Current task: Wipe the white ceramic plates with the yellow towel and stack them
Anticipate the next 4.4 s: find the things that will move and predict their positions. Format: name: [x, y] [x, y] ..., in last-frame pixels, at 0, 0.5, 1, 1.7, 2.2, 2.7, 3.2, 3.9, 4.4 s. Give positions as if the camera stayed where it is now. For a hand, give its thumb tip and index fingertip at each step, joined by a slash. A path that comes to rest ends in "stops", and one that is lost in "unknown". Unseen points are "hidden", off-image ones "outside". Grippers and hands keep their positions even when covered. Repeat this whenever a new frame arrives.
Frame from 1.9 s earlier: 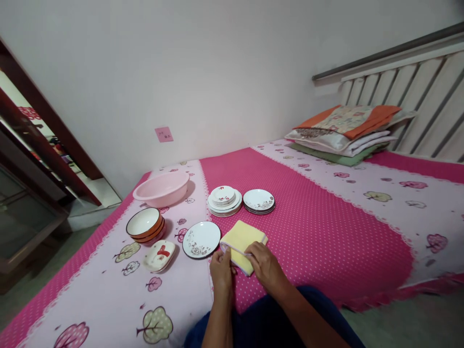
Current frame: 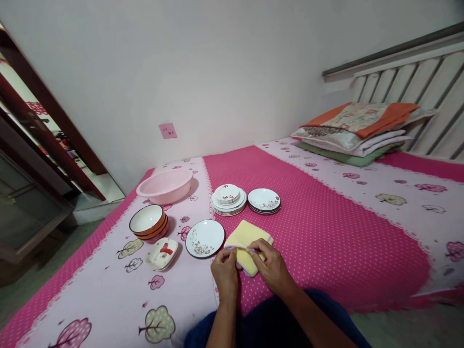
left hand: [237, 248]/[237, 253] [232, 250]/[230, 252] [237, 252]/[234, 264] [241, 258]/[238, 260] [240, 260]/[237, 262] [240, 261]/[239, 256] [241, 257]/[239, 259] [235, 258]/[236, 247] [229, 257]/[229, 254]
right hand: [251, 250]/[248, 253] [244, 264]/[242, 269] [240, 265]/[239, 271] [267, 239]/[267, 244] [267, 231]/[268, 238] [264, 237]/[265, 242] [261, 250]/[255, 241] [248, 271]/[246, 279] [251, 266]/[252, 269]

